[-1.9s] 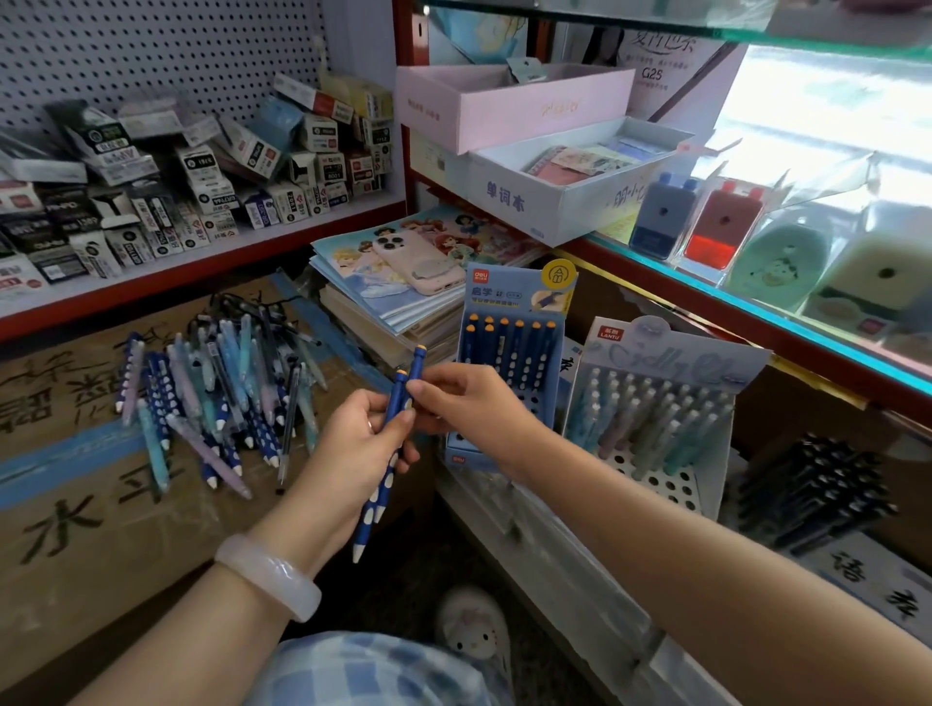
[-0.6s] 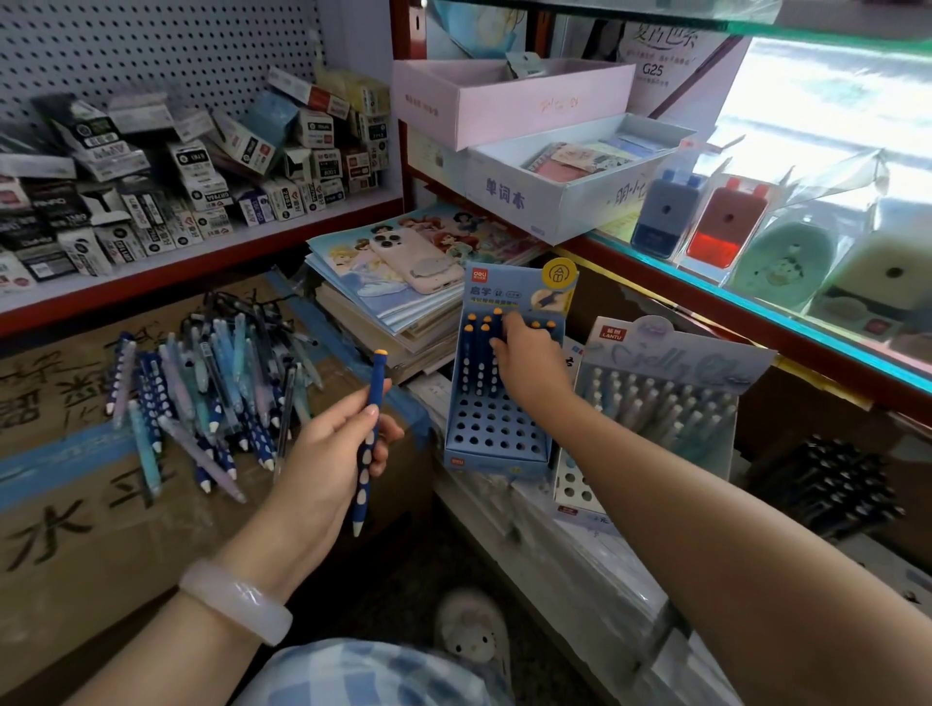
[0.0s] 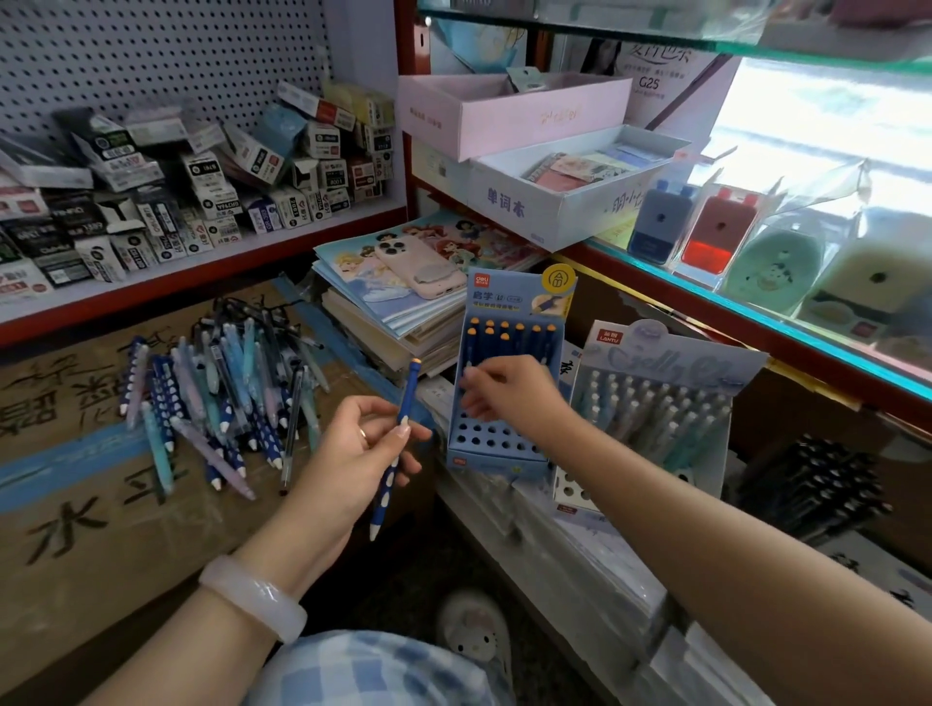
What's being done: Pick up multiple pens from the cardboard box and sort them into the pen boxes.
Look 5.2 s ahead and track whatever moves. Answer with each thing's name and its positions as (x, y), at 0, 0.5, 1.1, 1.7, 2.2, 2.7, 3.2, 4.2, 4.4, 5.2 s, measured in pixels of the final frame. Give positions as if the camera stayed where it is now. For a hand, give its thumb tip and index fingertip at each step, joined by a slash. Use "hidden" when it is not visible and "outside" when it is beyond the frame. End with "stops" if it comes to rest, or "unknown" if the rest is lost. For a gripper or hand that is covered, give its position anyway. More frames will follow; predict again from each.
dark blue dotted pen: (395, 448) (413, 451) (532, 336) (523, 362) hidden hidden hidden hidden hidden hidden
light blue translucent pen: hidden hidden hidden hidden hidden hidden hidden (140, 390) (137, 392) (62, 449)
lilac translucent pen: (137, 386) (137, 386) (137, 386) (137, 386) (137, 386) (137, 386) (137, 386) (116, 380) (118, 387) (28, 452)
teal translucent pen: (157, 447) (157, 447) (157, 447) (157, 447) (157, 447) (157, 447) (157, 447) hidden hidden outside
dark blue dotted pen: hidden hidden hidden hidden hidden hidden hidden (132, 382) (134, 380) (48, 435)
left hand: (403, 423)/(401, 409) (421, 423)/(408, 414) (375, 411)/(386, 399) (354, 424)/(361, 384) (268, 442)/(281, 394) (107, 435)/(116, 405) (152, 384)/(105, 379) (136, 414)/(129, 408) (132, 406)/(125, 395) (54, 469)/(49, 488)
right hand: (470, 369)/(462, 388) (415, 403)/(417, 414) (530, 330)/(535, 331) (520, 357)/(529, 352) (477, 392)/(490, 412) (253, 412)/(262, 416) (254, 385)/(252, 389) (317, 397)/(309, 400) (322, 397)/(311, 400) (309, 399)/(301, 411)

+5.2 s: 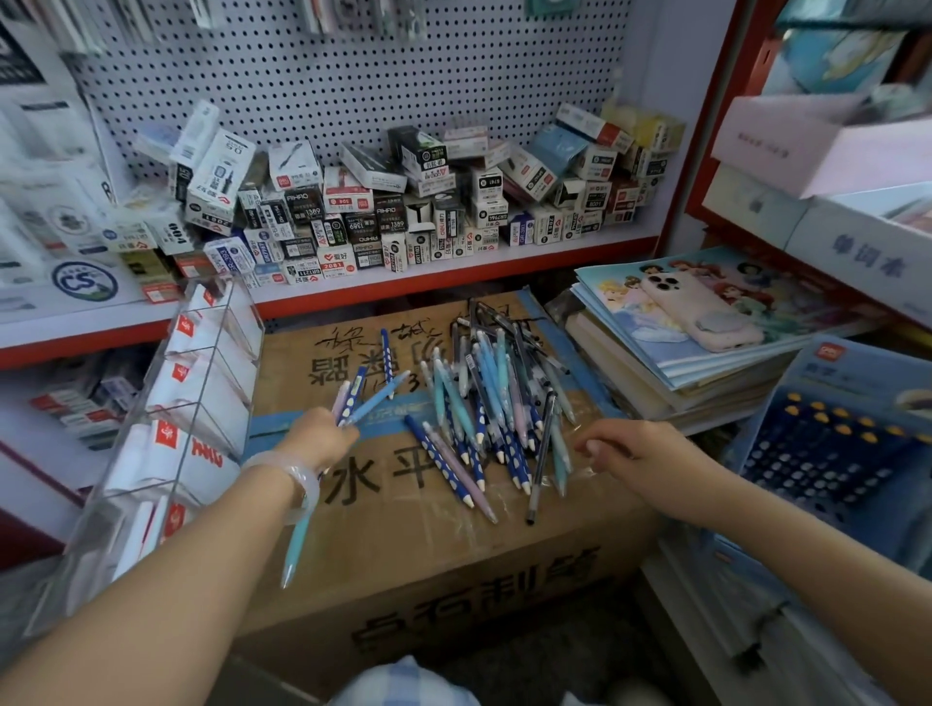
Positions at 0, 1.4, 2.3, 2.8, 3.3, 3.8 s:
light blue translucent pen: (360, 413) (829, 438) outside outside outside outside
pink translucent pen: hidden (817, 389) outside (915, 502) outside outside
lilac translucent pen: (338, 408) (741, 396) (869, 490) (821, 501) (841, 511) outside
dark blue dotted pen: hidden hidden (913, 525) (862, 531) (889, 540) outside
teal translucent pen: (297, 542) hidden (754, 682) (720, 673) (740, 686) outside
dark blue dotted pen: (351, 397) (779, 391) (910, 495) (859, 504) (886, 512) outside
left hand: (349, 427)/(342, 442) (764, 460)/(752, 466) (927, 545)/(930, 579) (873, 556)/(882, 573) (901, 563)/(910, 593) outside
right hand: (585, 438)/(567, 444) outside/(890, 463) outside outside outside outside

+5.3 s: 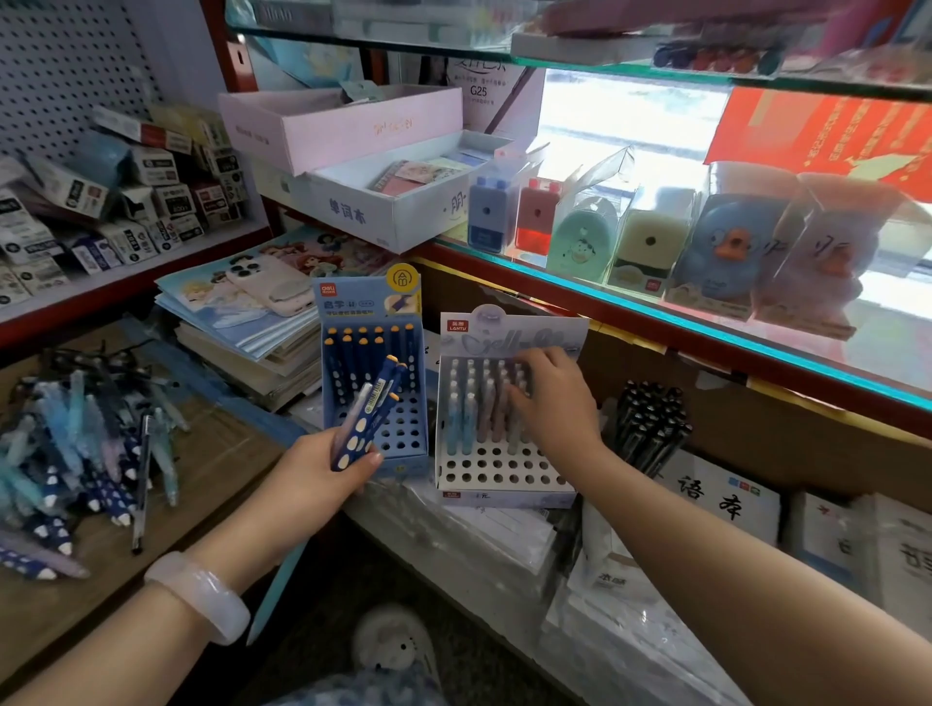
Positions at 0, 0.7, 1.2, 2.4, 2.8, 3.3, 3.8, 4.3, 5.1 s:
lilac translucent pen: (349, 424) (372, 414) (376, 412) (513, 356) (492, 409) (487, 420) hidden hidden hidden
dark blue dotted pen: hidden hidden hidden hidden hidden hidden (392, 408) (389, 398) (402, 355)
dark blue dotted pen: (366, 432) hidden hidden (380, 438) (380, 432) (377, 431) (379, 425) (354, 413) (282, 396)
teal translucent pen: (277, 590) hidden hidden (249, 605) (258, 600) (259, 605) (293, 608) (274, 605) (299, 554)
dark blue dotted pen: (363, 415) (377, 409) (377, 407) (366, 450) (365, 445) (363, 446) (349, 420) (323, 422) (267, 408)
left hand: (380, 448)/(381, 458) (373, 433)/(372, 427) (368, 435)/(358, 430) (384, 462)/(378, 474) (383, 451)/(380, 469) (382, 453)/(376, 472) (374, 443)/(395, 454) (352, 442)/(368, 471) (291, 406)/(305, 394)
right hand: (506, 379)/(509, 357) (380, 367)/(397, 336) (388, 388)/(383, 384) (560, 283)/(561, 290) (497, 371)/(504, 372) (485, 395)/(489, 396) (424, 386)/(417, 381) (408, 376)/(407, 372) (409, 336)/(412, 332)

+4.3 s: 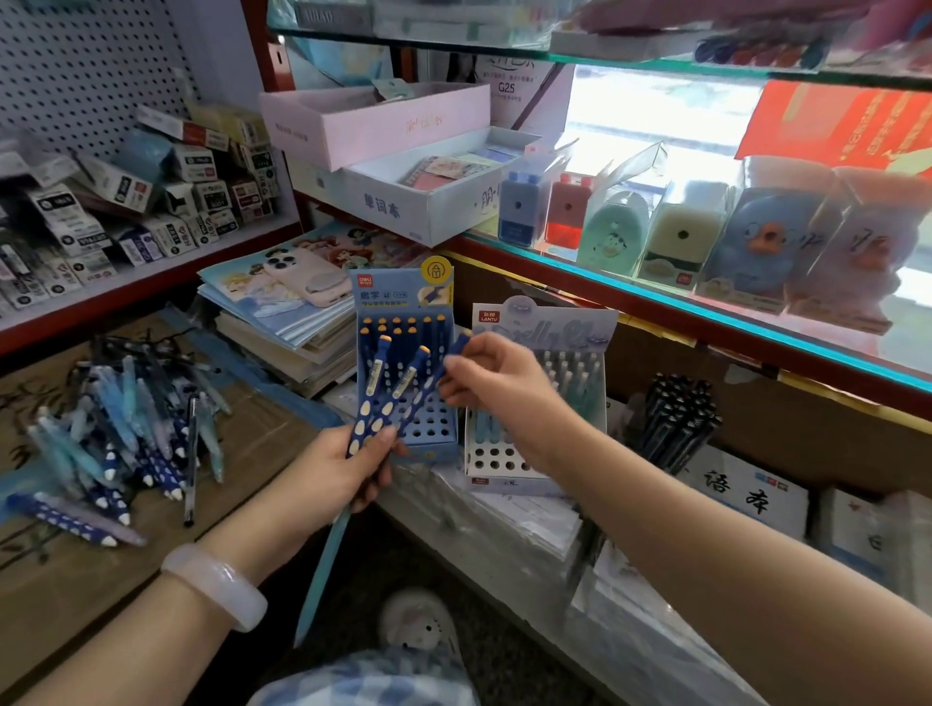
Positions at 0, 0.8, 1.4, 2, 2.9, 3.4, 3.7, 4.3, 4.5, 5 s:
dark blue dotted pen: (430, 383) (436, 344) (433, 348) (423, 345) (433, 348) (438, 350) (438, 350) (438, 350) hidden hidden
dark blue dotted pen: (395, 397) (324, 381) (344, 379) (344, 376) (355, 366) (449, 326) (449, 340) (450, 353) (445, 349) hidden
teal translucent pen: (323, 574) (342, 530) (356, 517) (360, 511) (365, 519) (321, 541) (328, 528) (345, 521) (350, 493) (399, 433)
dark blue dotted pen: (366, 405) (310, 392) (324, 391) (325, 389) (333, 386) (331, 389) (328, 385) (327, 386) (304, 377) (328, 349)
left hand: (393, 425)/(407, 453) (333, 391)/(346, 379) (343, 394)/(363, 391) (343, 391)/(365, 391) (355, 391)/(374, 406) (347, 387)/(364, 405) (343, 382)/(359, 404) (339, 387)/(362, 412) (317, 374)/(338, 402) (336, 341)/(363, 364)
right hand: (447, 362)/(445, 359) (442, 327)/(444, 323) (436, 327)/(438, 329) (418, 325)/(428, 331) (349, 351)/(348, 363) (445, 310)/(451, 317) (446, 322)/(452, 327) (444, 341)/(454, 344) (434, 330)/(444, 327) (383, 419)/(382, 421)

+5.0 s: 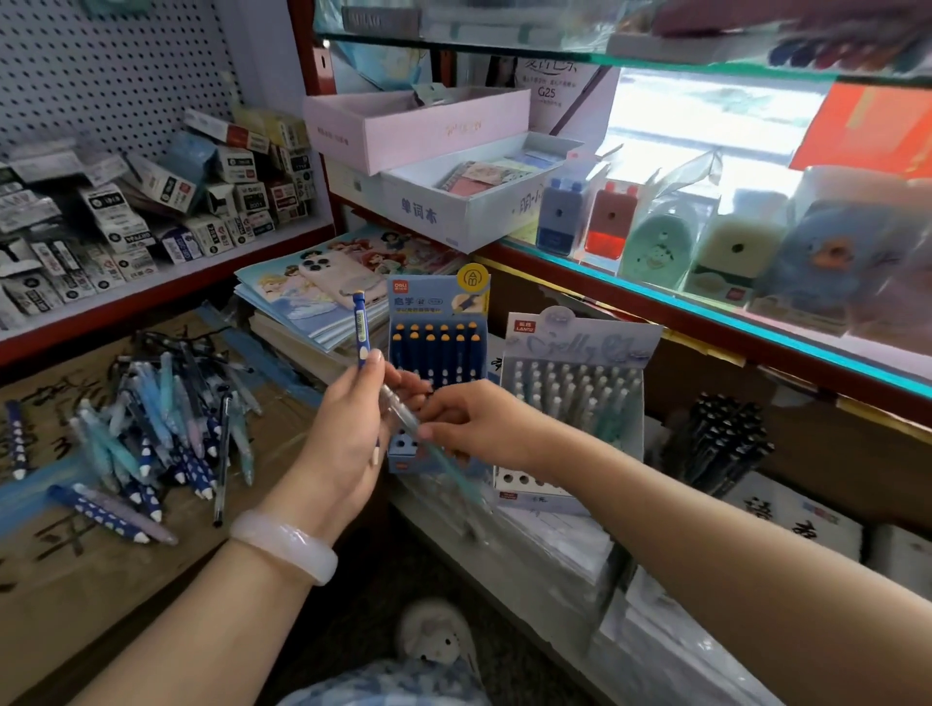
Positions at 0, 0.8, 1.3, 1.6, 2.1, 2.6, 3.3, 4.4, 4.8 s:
teal translucent pen: (431, 445) (642, 406) (633, 410) (634, 410) (633, 417) (628, 420) hidden hidden hidden
dark blue dotted pen: (364, 357) (469, 378) (458, 389) (454, 391) (450, 391) (458, 391) (435, 382) (401, 382) (388, 369)
left hand: (372, 349)/(399, 374) (487, 399)/(502, 405) (476, 407)/(488, 415) (471, 411)/(486, 417) (466, 414)/(480, 419) (474, 413)/(489, 421) (405, 422)/(420, 419) (317, 446)/(312, 418) (269, 431)/(272, 407)
right hand: (415, 430)/(414, 432) (648, 391)/(652, 394) (637, 392)/(639, 391) (633, 394)/(637, 390) (636, 396)/(638, 406) (632, 404)/(640, 412) (438, 362)/(435, 365) (397, 365)/(408, 375) (379, 345)/(395, 353)

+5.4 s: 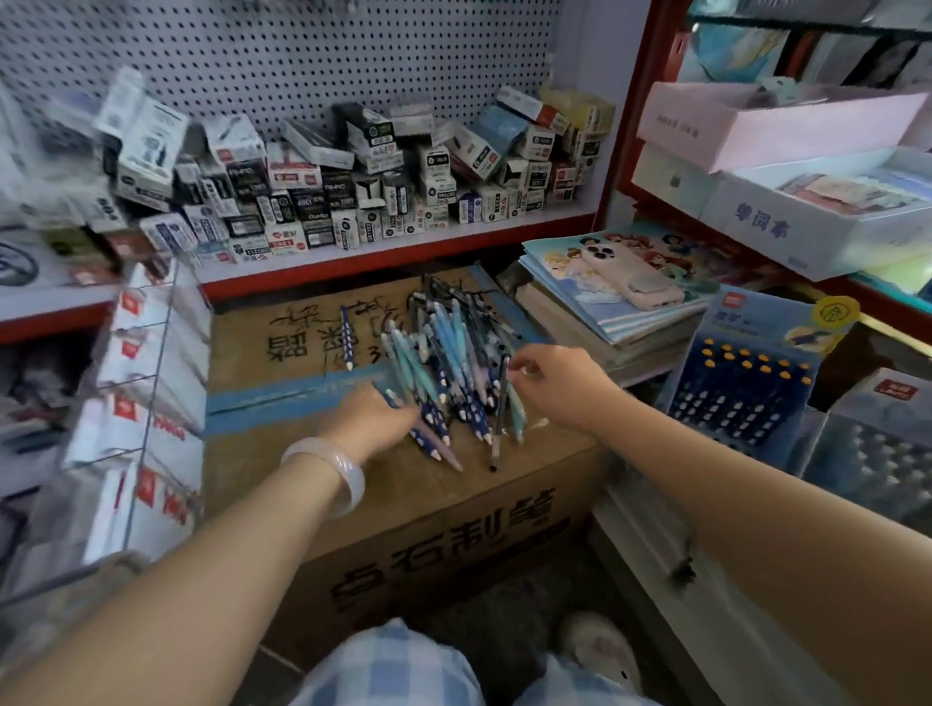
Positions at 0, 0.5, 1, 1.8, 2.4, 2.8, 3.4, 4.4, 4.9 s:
dark blue dotted pen: hidden hidden (388, 448) (512, 432) (713, 484) (764, 390) (706, 404) hidden hidden
pink translucent pen: (434, 441) (434, 441) (370, 463) (473, 477) (593, 528) (644, 506) (650, 511) (789, 531) outside
bunch of pastel and blue pens: (408, 367) (398, 373) (384, 383) (493, 330) (582, 331) (595, 327) (601, 343) (640, 353) (756, 403)
left hand: (416, 400)/(398, 424) (430, 379)/(382, 365) (390, 395)/(371, 380) (513, 341)/(502, 318) (606, 352)/(574, 320) (617, 347)/(595, 325) (626, 365)/(609, 348) (673, 363)/(672, 353) (793, 422)/(775, 406)
right hand: (507, 365)/(507, 363) (515, 351)/(516, 353) (529, 358)/(528, 359) (509, 373)/(506, 392) (711, 453)/(720, 463) (774, 380)/(771, 370) (705, 397)/(709, 396) (744, 507)/(720, 503) outside

